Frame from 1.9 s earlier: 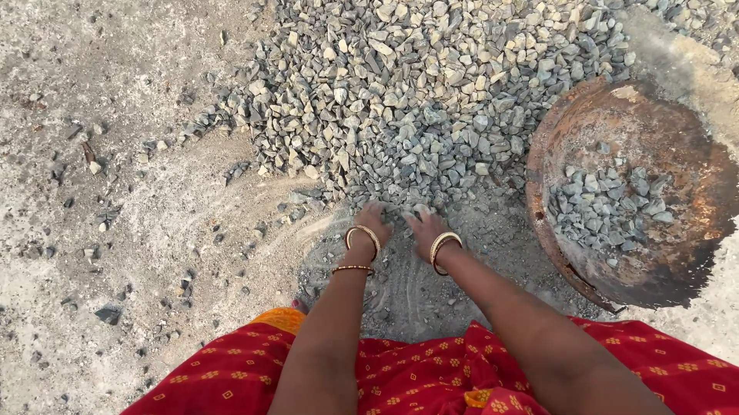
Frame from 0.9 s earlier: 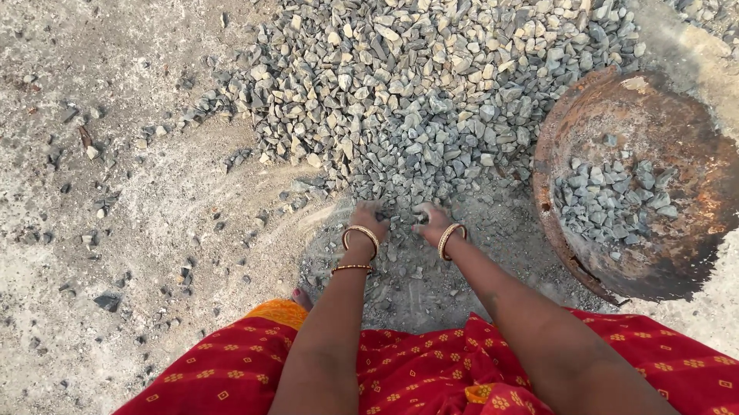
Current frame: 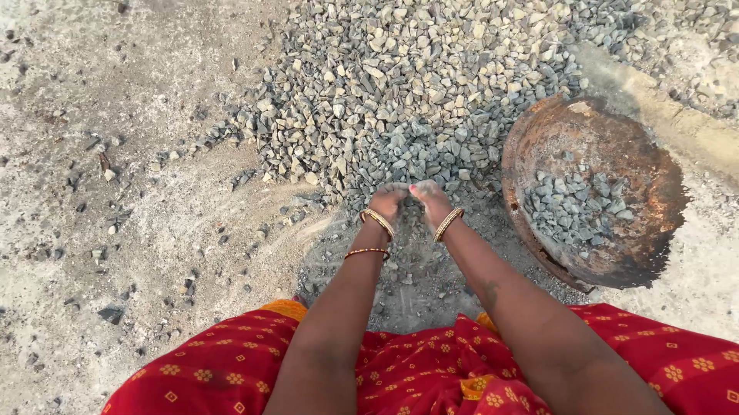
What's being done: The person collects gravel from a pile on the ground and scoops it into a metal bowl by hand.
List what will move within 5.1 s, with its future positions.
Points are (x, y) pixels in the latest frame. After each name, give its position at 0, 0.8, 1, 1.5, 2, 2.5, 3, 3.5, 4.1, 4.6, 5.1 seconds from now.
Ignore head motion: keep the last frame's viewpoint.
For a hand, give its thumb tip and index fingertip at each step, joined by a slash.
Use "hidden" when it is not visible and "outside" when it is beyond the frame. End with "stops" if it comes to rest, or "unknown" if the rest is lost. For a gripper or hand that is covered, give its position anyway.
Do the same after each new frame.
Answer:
handful of gray gravel: (409, 203) (562, 198) (610, 193) hidden hidden hidden hidden hidden hidden hidden hidden
handful of gray gravel: hidden hidden hidden hidden hidden (410, 211) (414, 202) (556, 177) hidden hidden hidden
left hand: (404, 191)/(407, 186) (407, 194)/(408, 186) (405, 181)/(407, 177) (377, 181)/(381, 178) (387, 200)/(366, 194) (410, 190)/(409, 188) (404, 183)/(406, 180) (567, 135)/(560, 126) (384, 182)/(383, 186) (361, 221)/(341, 220) (396, 215)/(392, 217)
right hand: (413, 186)/(414, 185) (590, 179)/(574, 179) (640, 187)/(626, 177) (437, 181)/(431, 176) (428, 207)/(444, 188) (410, 195)/(403, 203) (422, 184)/(417, 187) (576, 162)/(564, 155) (467, 200)/(462, 195) (437, 229)/(456, 222) (411, 217)/(403, 224)

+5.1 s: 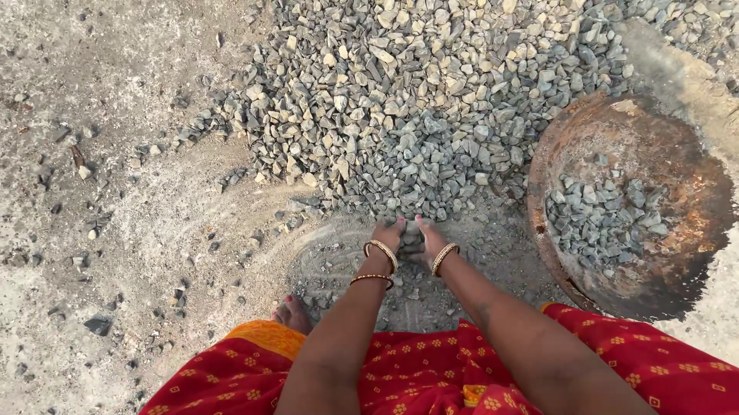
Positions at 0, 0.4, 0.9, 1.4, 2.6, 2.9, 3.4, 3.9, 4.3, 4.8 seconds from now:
handful of gray gravel: (410, 237) (443, 222) (643, 228) hidden hidden hidden hidden hidden hidden hidden
handful of gray gravel: hidden hidden hidden hidden (430, 265) (496, 239) (609, 259) hidden hidden hidden
handful of gray gravel: hidden hidden hidden hidden hidden hidden hidden hidden (415, 306) (455, 273)
left hand: (402, 219)/(397, 219) (435, 207)/(435, 199) (639, 194)/(643, 192) (418, 212)/(419, 207) (423, 246)/(427, 250) (476, 214)/(476, 218) (600, 232)/(593, 223) (371, 324)/(369, 311) (407, 314)/(399, 292) (447, 259)/(455, 256)
right hand: (418, 222)/(408, 228) (455, 203)/(448, 206) (673, 215)/(656, 217) (514, 229)/(507, 222) (441, 251)/(427, 252) (517, 234)/(505, 240) (643, 255)/(633, 244) (469, 322)/(478, 309) (411, 322)/(426, 291) (473, 251)/(462, 245)

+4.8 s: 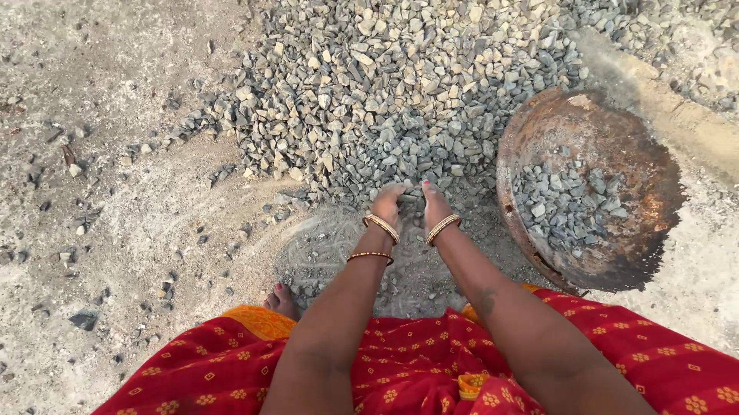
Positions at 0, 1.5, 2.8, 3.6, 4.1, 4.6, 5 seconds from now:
handful of gray gravel: hidden hidden hidden hidden (399, 230) (444, 208) (595, 221)
left hand: (402, 187)/(410, 185) (367, 208)/(343, 204) (575, 200)/(573, 183) (367, 224)/(340, 216) (391, 215)/(380, 214) (433, 192)/(433, 189) (600, 190)/(605, 188)
right hand: (426, 181)/(419, 182) (419, 207)/(435, 196) (588, 199)/(585, 187) (448, 229)/(474, 215) (405, 211)/(408, 212) (460, 192)/(448, 190) (612, 204)/(601, 194)

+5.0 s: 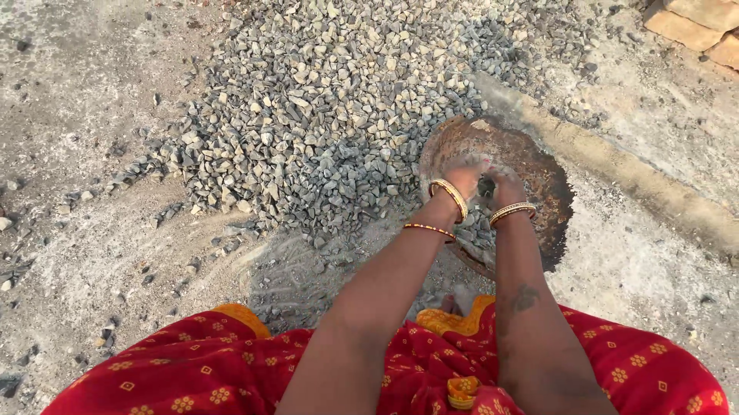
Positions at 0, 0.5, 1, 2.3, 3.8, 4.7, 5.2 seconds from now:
handful of gray gravel: hidden hidden hidden hidden (362, 258) (514, 201) hidden
left hand: (484, 162)/(488, 160) (342, 211)/(344, 209) (327, 248)/(306, 241) (484, 154)/(486, 151) (352, 246)/(334, 250) (507, 175)/(510, 178) (346, 243)/(343, 242)
right hand: (493, 170)/(486, 166) (416, 191)/(414, 187) (374, 238)/(385, 225) (505, 156)/(490, 153) (368, 238)/(372, 248) (529, 179)/(519, 176) (426, 229)/(421, 225)

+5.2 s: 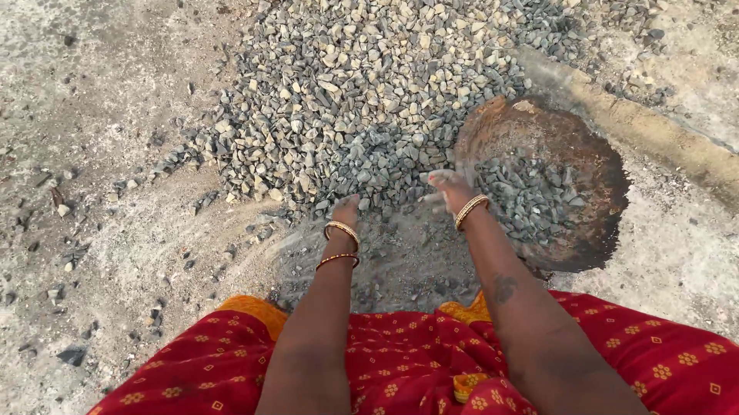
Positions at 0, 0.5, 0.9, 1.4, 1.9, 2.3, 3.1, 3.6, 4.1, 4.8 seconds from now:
handful of gray gravel: hidden hidden hidden hidden hidden hidden (381, 215) (455, 170) hidden hidden
left hand: (358, 195)/(356, 196) (364, 256)/(352, 251) (327, 190)/(312, 185) (357, 201)/(343, 177) (350, 249)/(353, 224) (333, 231)/(306, 211) (377, 210)/(376, 206) (446, 159)/(443, 150) (500, 173)/(502, 169) (342, 266)/(326, 261)
right hand: (436, 179)/(431, 176) (379, 255)/(392, 247) (392, 187)/(401, 179) (361, 213)/(377, 177) (373, 245)/(375, 211) (389, 228)/(408, 205) (372, 229)/(379, 205) (451, 184)/(457, 154) (541, 173)/(546, 159) (385, 275)/(400, 253)

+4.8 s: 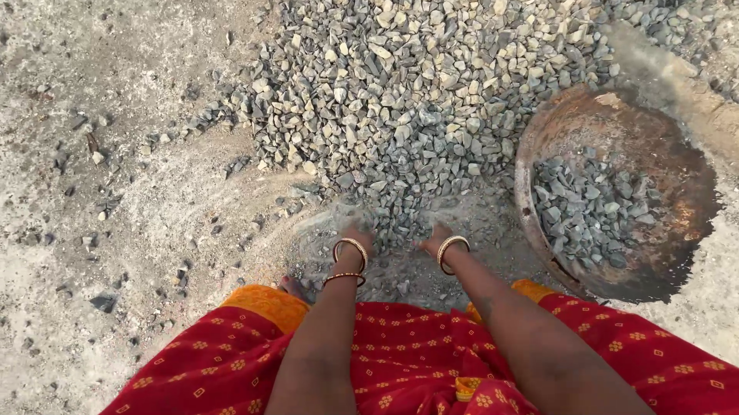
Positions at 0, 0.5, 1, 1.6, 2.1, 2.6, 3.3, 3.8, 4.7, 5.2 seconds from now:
handful of gray gravel: hidden (401, 230) (478, 194) hidden hidden hidden hidden hidden hidden hidden
handful of gray gravel: hidden hidden hidden hidden hidden (415, 228) (555, 205) hidden hidden hidden
left hand: (375, 231)/(359, 224) (395, 213)/(399, 213) (467, 173)/(472, 169) (433, 183)/(435, 180) (363, 215)/(336, 202) (408, 208)/(395, 208) (554, 178)/(557, 171) (430, 208)/(428, 205) (409, 241)/(397, 227) (392, 224)/(370, 213)
right hand: (418, 245)/(436, 224) (402, 207)/(397, 212) (491, 172)/(481, 171) (511, 181)/(511, 170) (439, 220)/(446, 209) (419, 205)/(413, 205) (577, 186)/(565, 182) (542, 195)/(536, 186) (414, 244)/(418, 225) (432, 236)/(461, 220)

